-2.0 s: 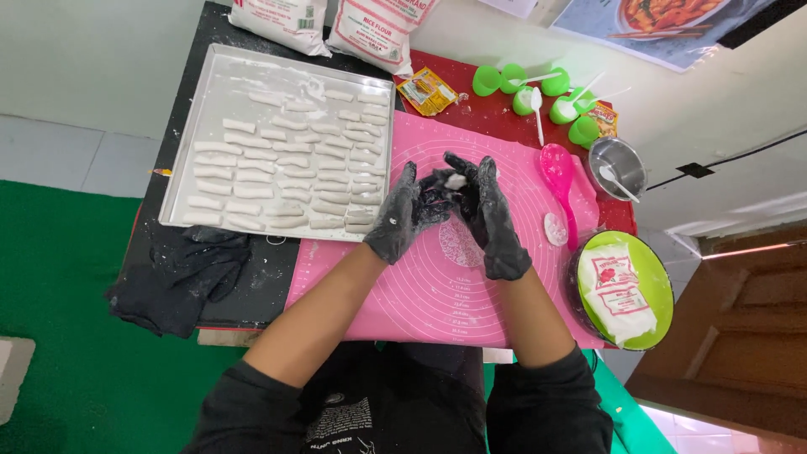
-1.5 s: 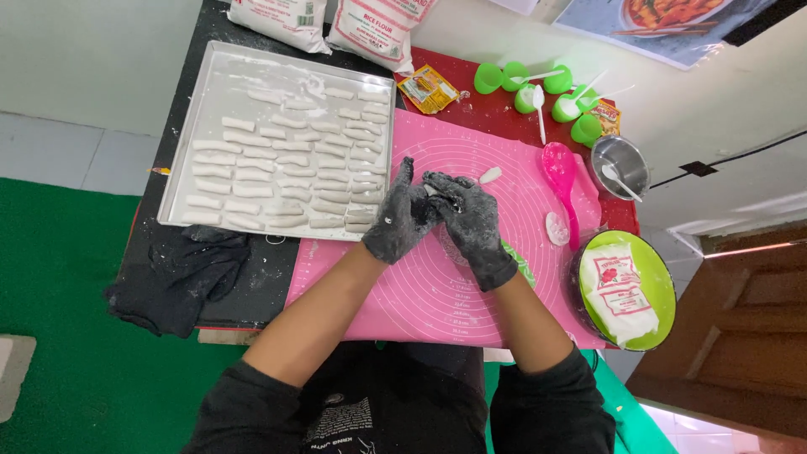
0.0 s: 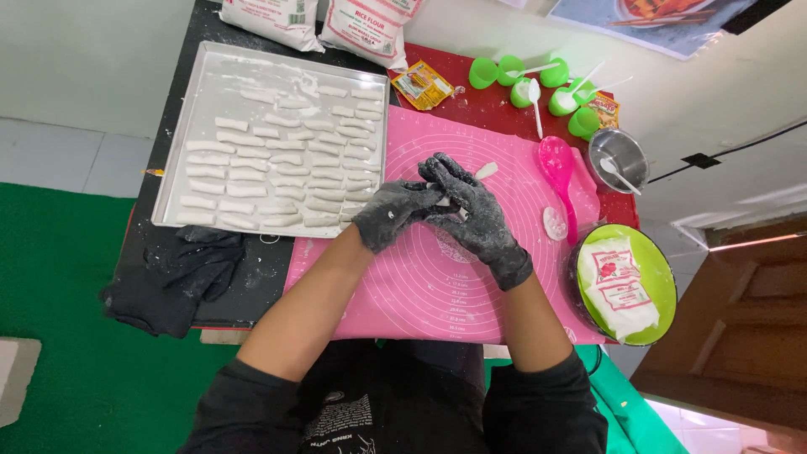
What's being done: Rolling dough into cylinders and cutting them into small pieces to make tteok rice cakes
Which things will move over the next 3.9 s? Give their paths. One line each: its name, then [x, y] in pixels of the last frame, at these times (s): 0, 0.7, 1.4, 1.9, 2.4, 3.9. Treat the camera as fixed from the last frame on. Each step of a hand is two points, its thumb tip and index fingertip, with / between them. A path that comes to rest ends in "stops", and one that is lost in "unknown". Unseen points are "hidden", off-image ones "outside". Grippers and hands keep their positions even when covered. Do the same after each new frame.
white rice dough piece: [444, 202] [437, 194] [435, 190] [434, 188] [462, 169] hidden
left hand: [444, 192]/[445, 185] [436, 168]/[437, 184] [433, 188]/[435, 191] [422, 174]/[439, 173] [412, 149]/[442, 180] [403, 149]/[426, 153]
right hand: [434, 202]/[437, 159] [432, 204]/[437, 176] [431, 203]/[431, 176] [431, 204]/[432, 171] [452, 172]/[452, 158] [435, 223]/[432, 202]

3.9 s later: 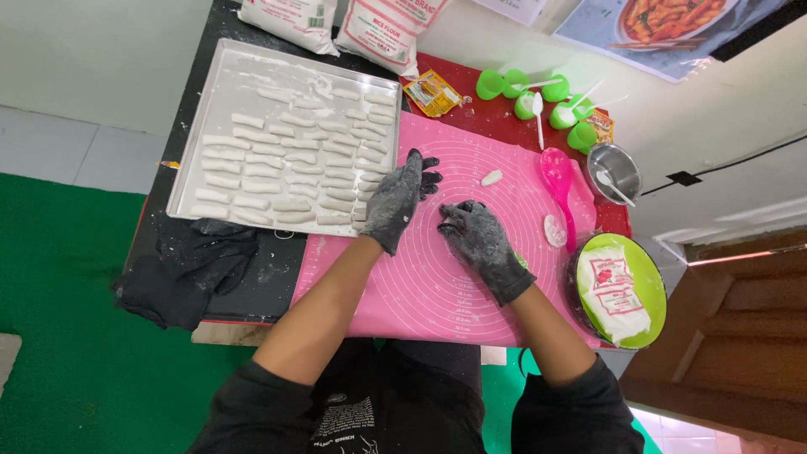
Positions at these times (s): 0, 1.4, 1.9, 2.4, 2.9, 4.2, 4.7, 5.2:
white rice dough piece: hidden [428, 192] [432, 196] [436, 201] [441, 216] [438, 218] [439, 213] hidden
left hand: [418, 153]/[437, 159] [389, 141]/[413, 136] [390, 141]/[413, 137] [391, 142]/[416, 139] [393, 142]/[418, 140] [403, 149]/[425, 145] stops
right hand: [441, 227]/[439, 206] [433, 196]/[425, 179] [417, 202]/[413, 189] [440, 205]/[429, 189] [442, 224]/[437, 204] [434, 221]/[434, 203] [438, 216]/[435, 200] [454, 263]/[440, 225]

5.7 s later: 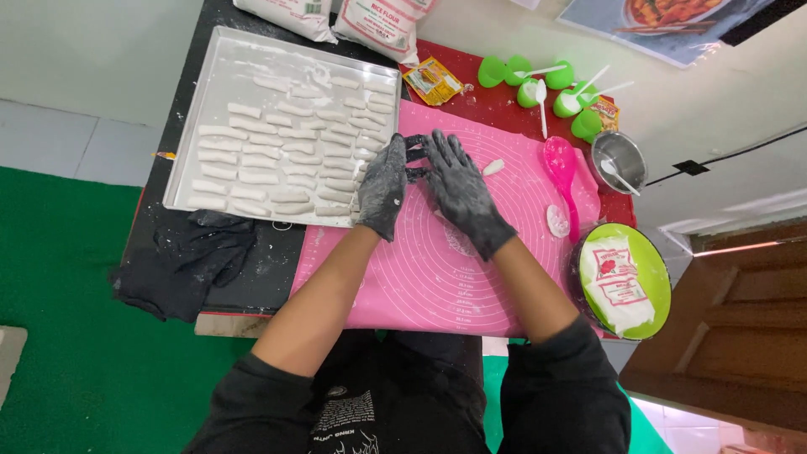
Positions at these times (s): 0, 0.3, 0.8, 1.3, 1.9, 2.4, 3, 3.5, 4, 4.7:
left hand: [402, 136]/[420, 130] [381, 132]/[395, 120] [377, 134]/[384, 118] [377, 129]/[383, 115] [373, 131]/[374, 117] [372, 132]/[372, 117] [369, 129]/[370, 116] [366, 131]/[368, 115] stops
right hand: [429, 179]/[423, 144] [410, 180]/[412, 142] [410, 246]/[415, 197] [411, 174]/[412, 133] [398, 262]/[401, 206] [411, 217]/[407, 176] [404, 189]/[403, 145] [431, 250]/[431, 193] [401, 239]/[405, 187] [405, 195]/[410, 151]

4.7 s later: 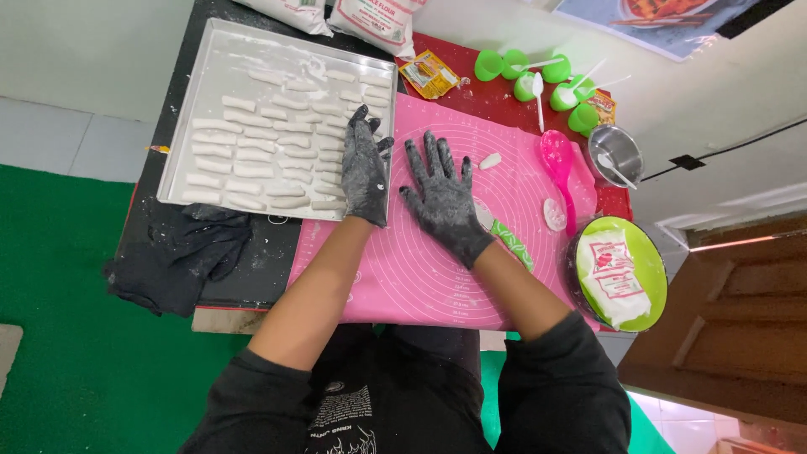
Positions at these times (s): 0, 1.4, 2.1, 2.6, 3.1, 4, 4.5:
white rice dough piece: hidden [443, 224] hidden hidden [442, 244] [449, 250] [453, 253]
right hand: [402, 189]/[407, 144] [441, 156]/[441, 120] [405, 171]/[406, 127] [411, 250]/[405, 197] [451, 222]/[446, 173] [401, 242]/[399, 187] [454, 224]/[458, 167]

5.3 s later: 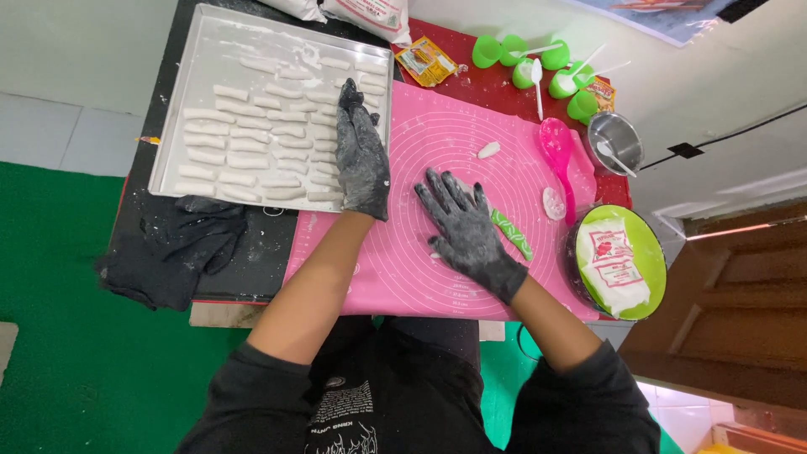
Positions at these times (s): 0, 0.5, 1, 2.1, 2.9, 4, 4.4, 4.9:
white rice dough piece: [436, 255] [458, 230] stops
green-handled knife: [497, 219] [497, 219] [497, 219] [497, 219] hidden [513, 205] [491, 243] [478, 264]
right hand: [421, 244]/[419, 187] [474, 216]/[476, 164] [403, 253]/[405, 194] [409, 260]/[408, 207] [472, 192]/[483, 146] [510, 226]/[514, 207] [490, 266]/[492, 246] [482, 286]/[482, 268]

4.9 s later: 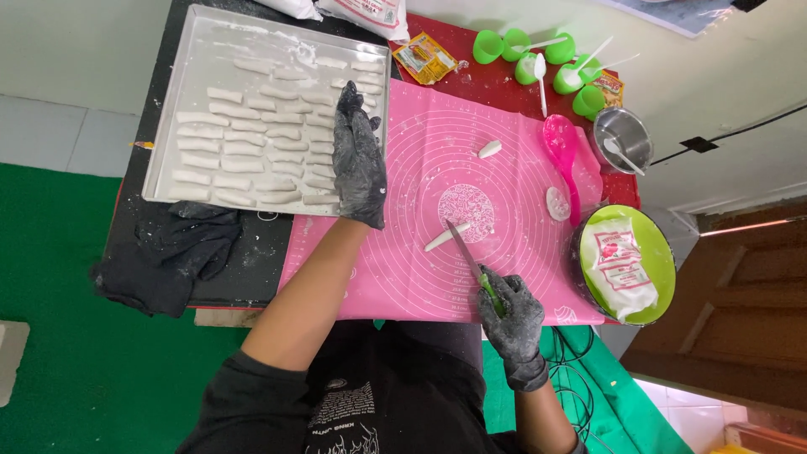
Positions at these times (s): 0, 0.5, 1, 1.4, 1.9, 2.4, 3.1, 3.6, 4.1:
left hand: [353, 102]/[346, 84] [350, 105]/[342, 88] [350, 108]/[342, 89] [350, 104]/[342, 87] [352, 97]/[346, 83] [353, 98]/[347, 81] [356, 103]/[350, 83] [379, 111]/[380, 96] [448, 224]/[454, 207]

